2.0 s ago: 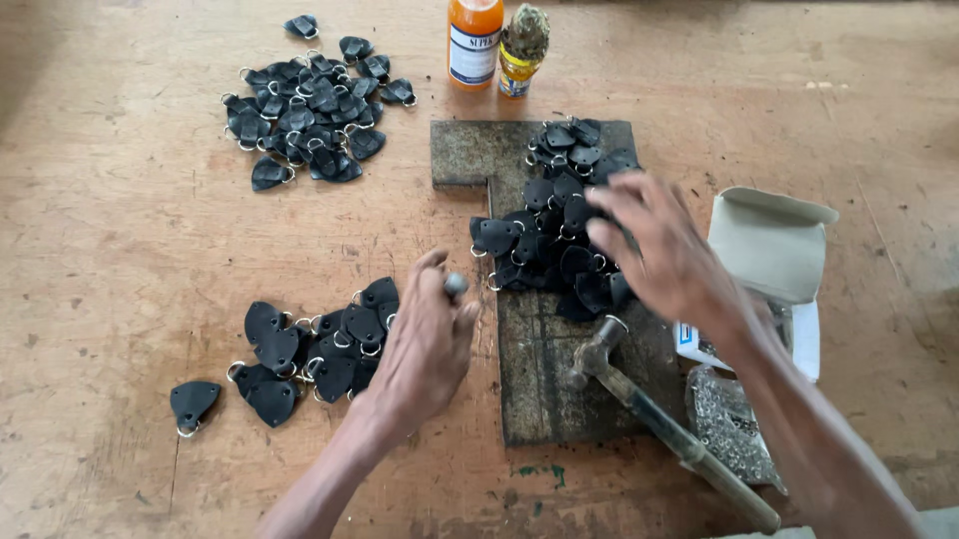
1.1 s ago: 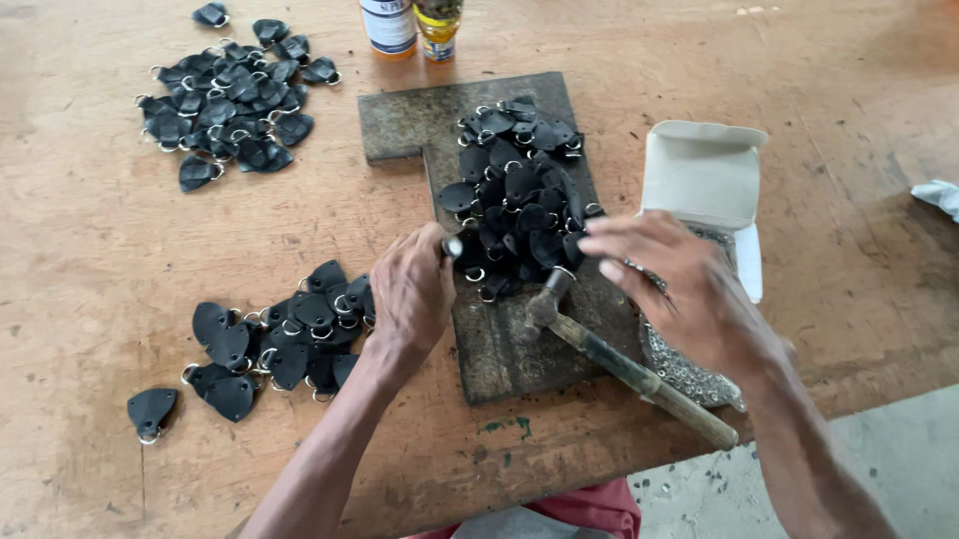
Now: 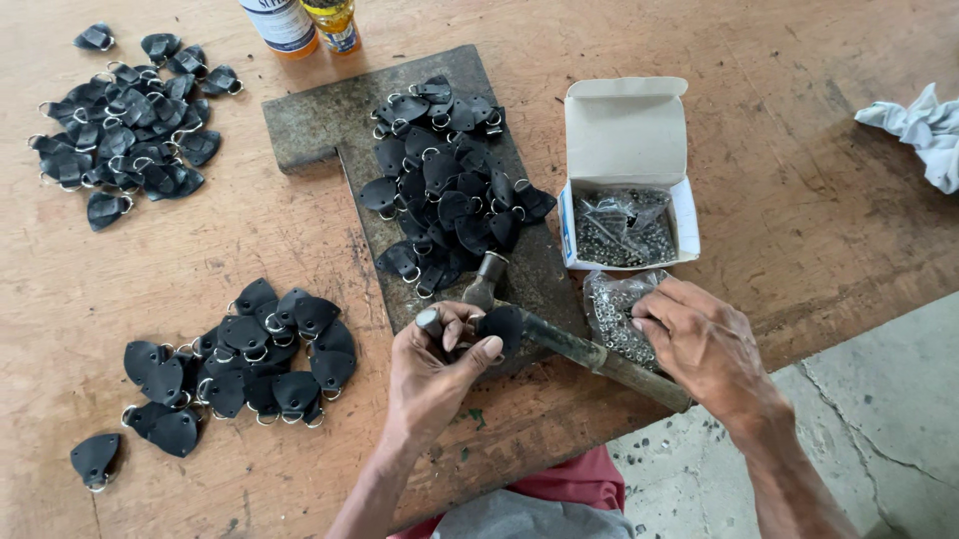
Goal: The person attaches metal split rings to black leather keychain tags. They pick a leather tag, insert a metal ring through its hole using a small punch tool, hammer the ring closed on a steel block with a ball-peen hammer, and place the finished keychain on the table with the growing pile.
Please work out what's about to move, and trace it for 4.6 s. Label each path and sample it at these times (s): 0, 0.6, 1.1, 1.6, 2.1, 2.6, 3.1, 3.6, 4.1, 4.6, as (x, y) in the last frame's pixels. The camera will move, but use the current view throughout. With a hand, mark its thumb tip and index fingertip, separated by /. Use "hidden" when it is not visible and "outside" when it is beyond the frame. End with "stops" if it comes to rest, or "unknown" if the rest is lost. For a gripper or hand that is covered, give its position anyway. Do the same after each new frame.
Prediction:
small steel punch: (433, 328) (449, 356) (428, 387) (408, 393) (467, 373) (479, 356) (461, 360) (451, 370) (445, 386) (452, 411)
black leather tag with ring: (499, 328) (505, 347) (498, 402) (474, 380) (526, 366) (533, 327) (512, 321) (504, 330) (502, 343) (505, 372)
left hand: (496, 344)/(465, 344) (498, 357)/(488, 336) (484, 394)/(479, 383) (467, 375)/(461, 358) (512, 365)/(499, 371) (520, 332)/(521, 327) (494, 334)/(497, 327) (490, 348)/(494, 335) (494, 370)/(498, 362) (492, 393)/(495, 376)
right hand: (641, 323)/(641, 318) (647, 316)/(646, 305) (510, 391)/(496, 369) (499, 405)/(490, 356) (631, 271)/(630, 261) (624, 242)/(617, 238) (632, 224)/(635, 222) (514, 353)/(512, 342) (510, 369)/(504, 356) (510, 381)/(496, 358)

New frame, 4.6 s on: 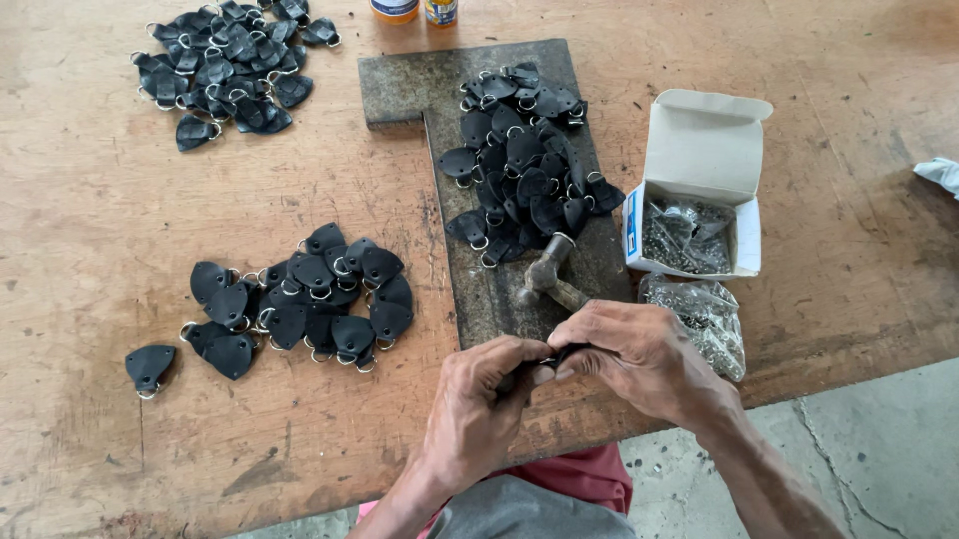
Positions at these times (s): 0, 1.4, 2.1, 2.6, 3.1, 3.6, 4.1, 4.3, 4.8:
ball-peen hammer: (599, 317) (599, 317) (599, 317) (599, 317) (612, 332) (610, 298) (856, 341) (854, 473) (630, 339)
small steel punch: (505, 383) (441, 365) (461, 320) (488, 323) (507, 338) (516, 342) (524, 338) (524, 339) (457, 317)
black leather tag with ring: (560, 355) (501, 330) (503, 346) (510, 349) hidden hidden hidden hidden (509, 344)
left hand: (548, 372)/(551, 356) (454, 371)/(451, 351) (481, 347)/(481, 324) (503, 345)/(503, 320) (494, 360)/(507, 320) (515, 358)/(513, 329) (519, 350)/(517, 328) (518, 352)/(516, 332) (479, 329)/(476, 319)
right hand: (561, 365)/(553, 340) (510, 379)/(503, 309) (496, 386)/(506, 315) (502, 385)/(510, 314) (560, 324)/(572, 279) (597, 302)/(604, 305) (824, 383)/(783, 369) (861, 517)/(787, 470) (597, 335)/(594, 290)

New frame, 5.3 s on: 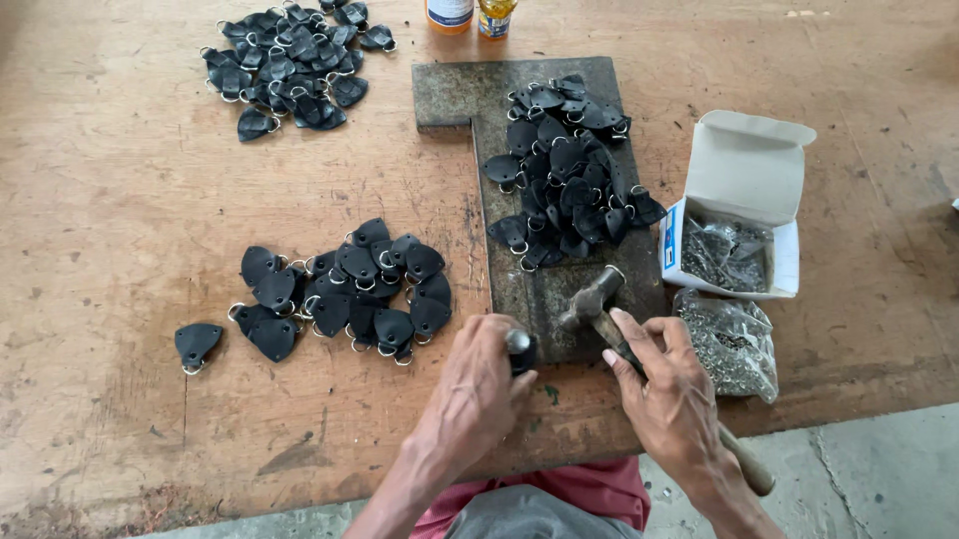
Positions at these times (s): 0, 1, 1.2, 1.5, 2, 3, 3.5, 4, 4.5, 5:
ball-peen hammer: (656, 374) (635, 377) stops
small steel punch: (517, 344) (501, 255) (493, 271) (543, 335) (557, 347) (554, 368) (560, 390) (571, 378) (573, 342) (547, 337)
black leather tag with ring: (523, 355) (457, 335) stops
black leather tag with ring: (508, 231) (514, 227) (524, 237) (628, 326) (651, 348) (637, 361) (654, 381) (663, 366) (664, 320) (632, 308)
left hand: (529, 372)/(511, 330) (480, 263)/(503, 235) (481, 273)/(497, 236) (583, 328)/(601, 320) (603, 366)/(601, 345) (592, 371)/(595, 352) (577, 393)/(613, 379) (598, 375)/(621, 351) (625, 336)/(615, 331) (589, 324)/(587, 318)
right hand: (610, 359)/(615, 308) (611, 391)/(615, 346) (648, 384)/(649, 356) (716, 360)/(720, 345) (711, 349)/(713, 345) (718, 350)/(705, 329) (674, 367)/(666, 349) (647, 389)/(647, 341) (716, 265)/(716, 261) (716, 254)/(720, 255)

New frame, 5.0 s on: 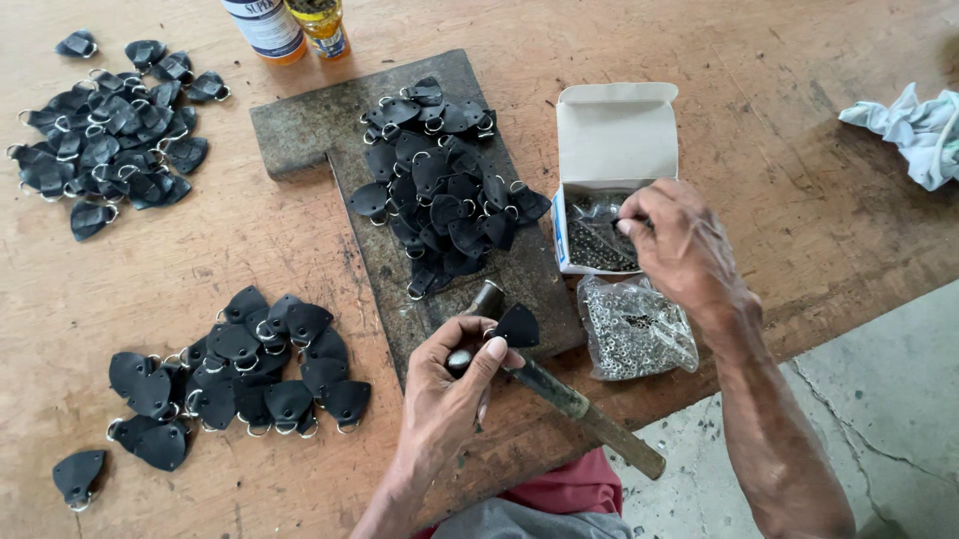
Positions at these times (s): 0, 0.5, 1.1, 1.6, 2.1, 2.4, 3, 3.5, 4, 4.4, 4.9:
ball-peen hammer: (554, 391) (554, 391) (554, 391) (554, 391) (554, 391) (554, 391) (554, 391) (554, 391) (554, 391) (551, 363) (584, 364)
small steel punch: (460, 362) (454, 371) (451, 385) (453, 400) (438, 410) (381, 376) (373, 393) (396, 364) (425, 347) (447, 349) (461, 342)
black leather tag with ring: (515, 326) (511, 331) (497, 338) (491, 340) (481, 356) (457, 358) (448, 365) (453, 366) (451, 367) hidden hidden
left hand: (498, 339)/(499, 330) (494, 352)/(497, 344) (495, 365)/(498, 353) (488, 376)/(487, 351) (487, 400)/(472, 369) (413, 368)/(389, 342) (397, 395)/(390, 384) (423, 381)/(419, 353) (444, 367)/(436, 352) (445, 366)/(450, 339) (457, 360)/(453, 332)
right hand: (621, 226)/(625, 227) (543, 360)/(543, 355) (514, 352)/(506, 347) (499, 357)/(503, 338) (484, 369)/(475, 341) (465, 351)/(440, 341) (464, 403)/(452, 341) (460, 397)/(456, 345) (505, 359)/(509, 305) (529, 342)/(540, 299) (574, 369)/(570, 352)

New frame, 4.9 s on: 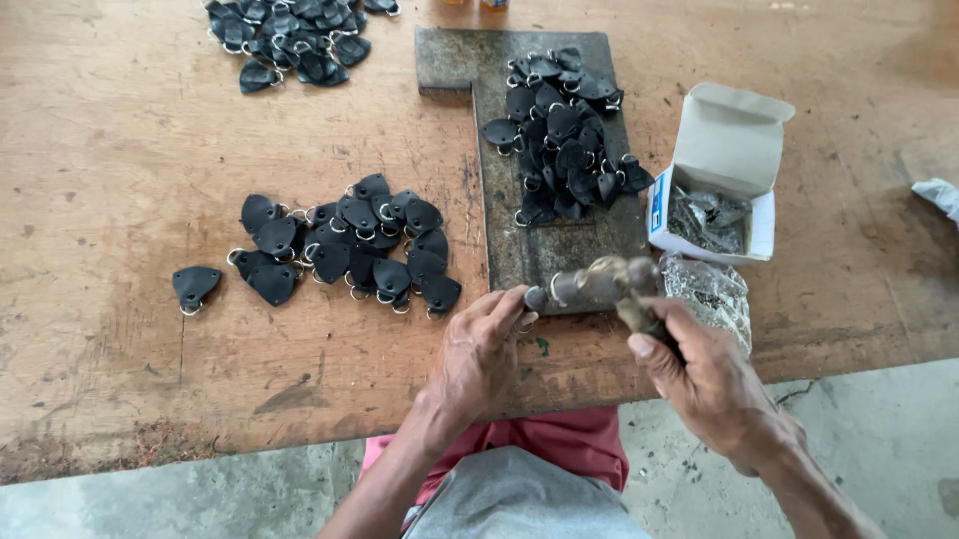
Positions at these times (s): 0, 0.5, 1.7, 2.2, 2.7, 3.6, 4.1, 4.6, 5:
ball-peen hammer: (662, 335) (907, 397) (631, 344) stops
small steel punch: (533, 299) (538, 297) (457, 280) (441, 257) (516, 266) (481, 272) (512, 297) (525, 321) (546, 318)
black leather tag with ring: (535, 208) (535, 208) (535, 208) (535, 208) (539, 221) (558, 265) (595, 308) (613, 327) (619, 302)
loose pile of riveted black leather tags: (343, 244) (343, 244) (334, 241) (313, 242) (333, 243) stops
left hand: (525, 316)/(529, 289) (529, 311)/(533, 285) (443, 293)/(444, 274) (424, 268)/(428, 259) (507, 269)/(518, 228) (510, 286)/(517, 275) (550, 331)/(553, 314) (563, 342)/(573, 330) (571, 336)/(584, 314)
right hand: (638, 347)/(631, 335) (930, 450)/(877, 398) (603, 342)/(603, 287) (608, 289)/(609, 263) (701, 265)/(697, 243) (699, 320)/(698, 309) (682, 318)/(669, 307) (577, 352)/(595, 309) (591, 344)/(598, 303)

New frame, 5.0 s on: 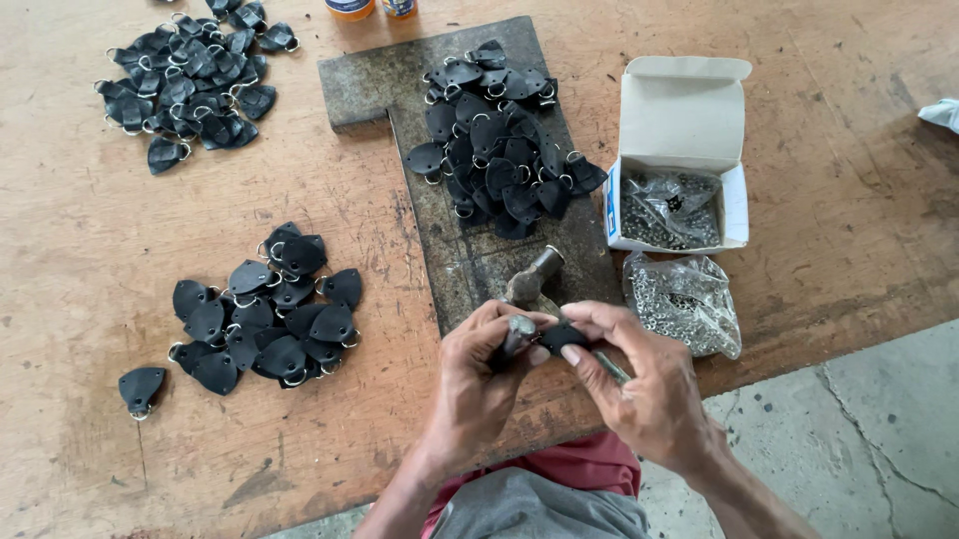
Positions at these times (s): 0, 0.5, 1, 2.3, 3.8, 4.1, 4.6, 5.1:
small steel punch: (514, 338) (518, 327) (514, 319) (494, 315) (504, 344) (522, 352) (517, 352) (389, 319)
black leather tag with ring: (560, 337) (567, 320) (573, 322) (540, 304) (538, 317) (547, 326) (540, 327) (489, 319)
left hand: (544, 353)/(553, 328) (555, 340)/(549, 334) (552, 346)/(551, 331) (534, 329)/(526, 326) (538, 347)/(530, 333) (526, 355)/(539, 325) (520, 351)/(530, 324) (424, 318)/(416, 306)
right hand: (567, 357)/(568, 312) (590, 324)/(594, 296) (663, 222)/(660, 213) (608, 311)/(608, 311) (558, 341)/(564, 316) (558, 336)/(555, 299) (550, 332)/(545, 317) (504, 332)/(492, 298)

